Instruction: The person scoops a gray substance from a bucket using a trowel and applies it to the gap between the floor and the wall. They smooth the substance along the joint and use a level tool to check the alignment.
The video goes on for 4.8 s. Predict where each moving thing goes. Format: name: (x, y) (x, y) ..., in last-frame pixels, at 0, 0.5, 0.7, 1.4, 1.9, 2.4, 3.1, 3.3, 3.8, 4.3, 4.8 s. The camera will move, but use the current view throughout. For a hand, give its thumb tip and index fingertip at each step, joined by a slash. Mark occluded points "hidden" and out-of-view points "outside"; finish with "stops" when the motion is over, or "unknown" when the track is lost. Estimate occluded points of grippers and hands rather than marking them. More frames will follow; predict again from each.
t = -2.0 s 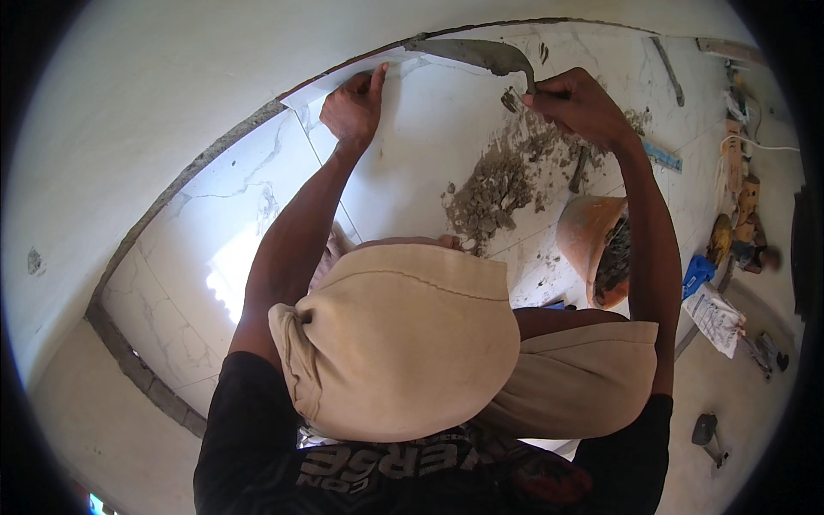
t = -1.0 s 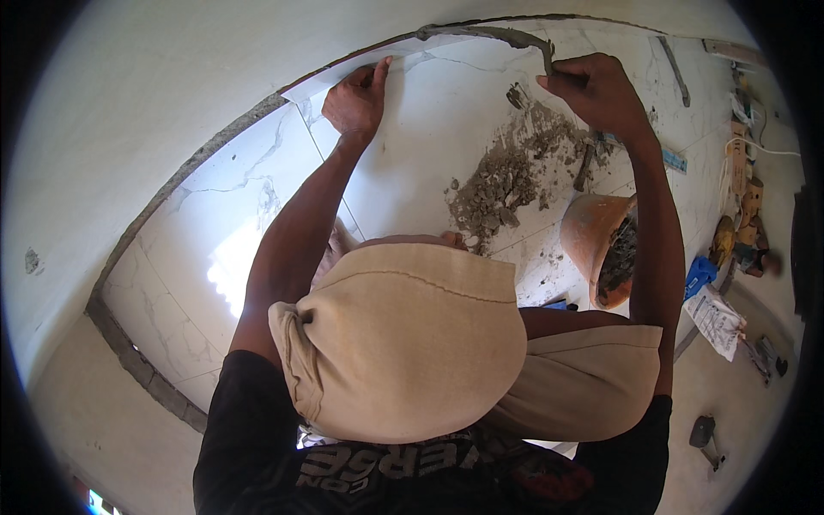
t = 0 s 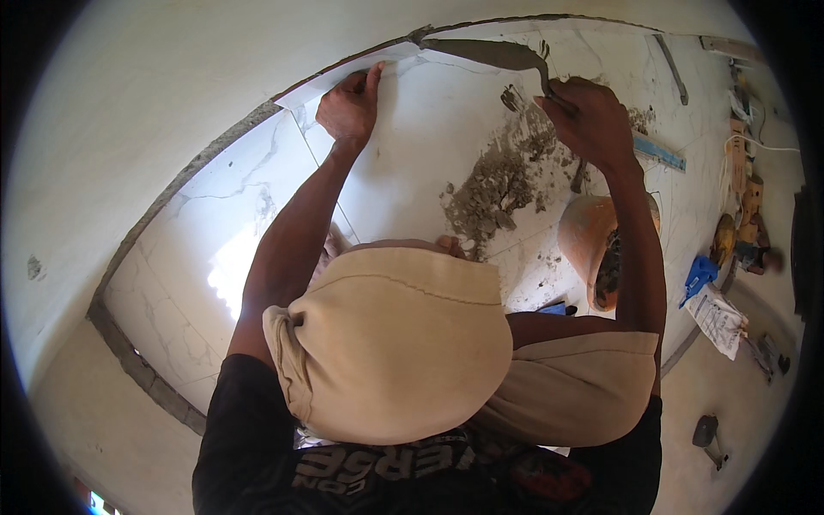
pointed masonry trowel: (516, 57) (508, 39) (506, 36) (496, 47) (515, 50) (535, 53) (502, 52) (503, 54) (540, 53) (554, 61) (493, 65)
right hand: (544, 100)/(551, 90) (537, 80)/(544, 68) (533, 77)/(543, 65) (523, 81)/(532, 75) (532, 53)/(551, 66) (533, 73)/(547, 67) (522, 98)/(531, 83) (523, 97)/(531, 85) (534, 72)/(545, 62) (568, 103)/(573, 97) (512, 110)/(519, 113)

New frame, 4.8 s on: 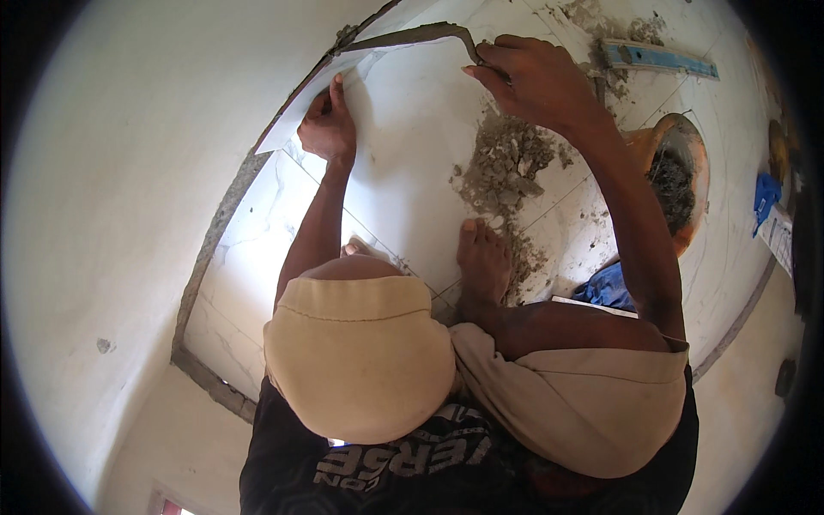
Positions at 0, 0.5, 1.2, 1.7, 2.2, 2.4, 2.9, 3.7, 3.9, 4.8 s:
pointed masonry trowel: (438, 31) outside (749, 170) (681, 201) (661, 199) (661, 202) (659, 215) (657, 215) (661, 222) (677, 156)
left hand: (340, 76)/(335, 97) (340, 77)/(334, 98) (333, 80)/(329, 93) (328, 79)/(321, 90) (325, 82)/(318, 93) (325, 82)/(318, 91) (327, 83)/(320, 90) (325, 82)/(318, 92) (327, 83)/(320, 92) (347, 80)/(339, 98)
right hand: (479, 69)/(491, 68) (489, 22)/(511, 21) (747, 232)/(751, 226) (691, 241)/(697, 236) (672, 240)/(680, 232) (669, 244)/(675, 239) (657, 256)/(658, 255) (675, 250)/(679, 244) (676, 254)/(682, 248) (691, 210)/(697, 205)

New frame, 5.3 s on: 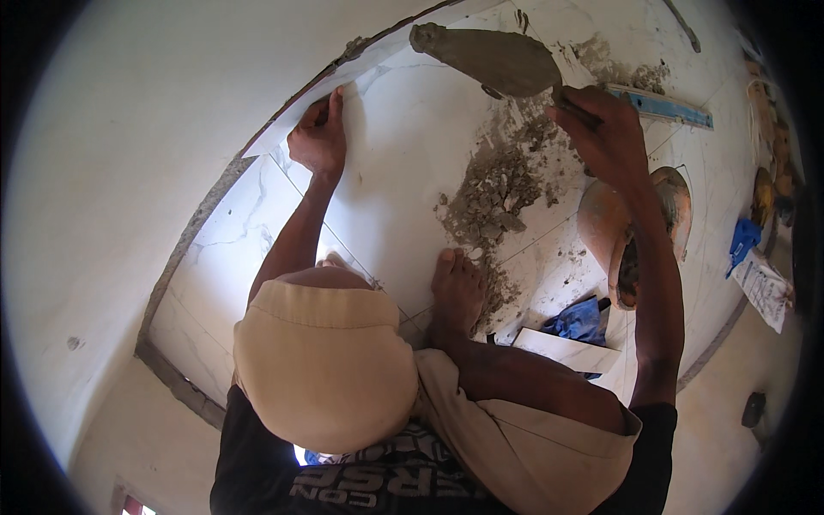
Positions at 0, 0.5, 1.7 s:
pointed masonry trowel: (519, 66) (494, 46) (532, 36)
right hand: (557, 112)/(562, 95) (533, 87)/(537, 72) (566, 78)/(567, 62)

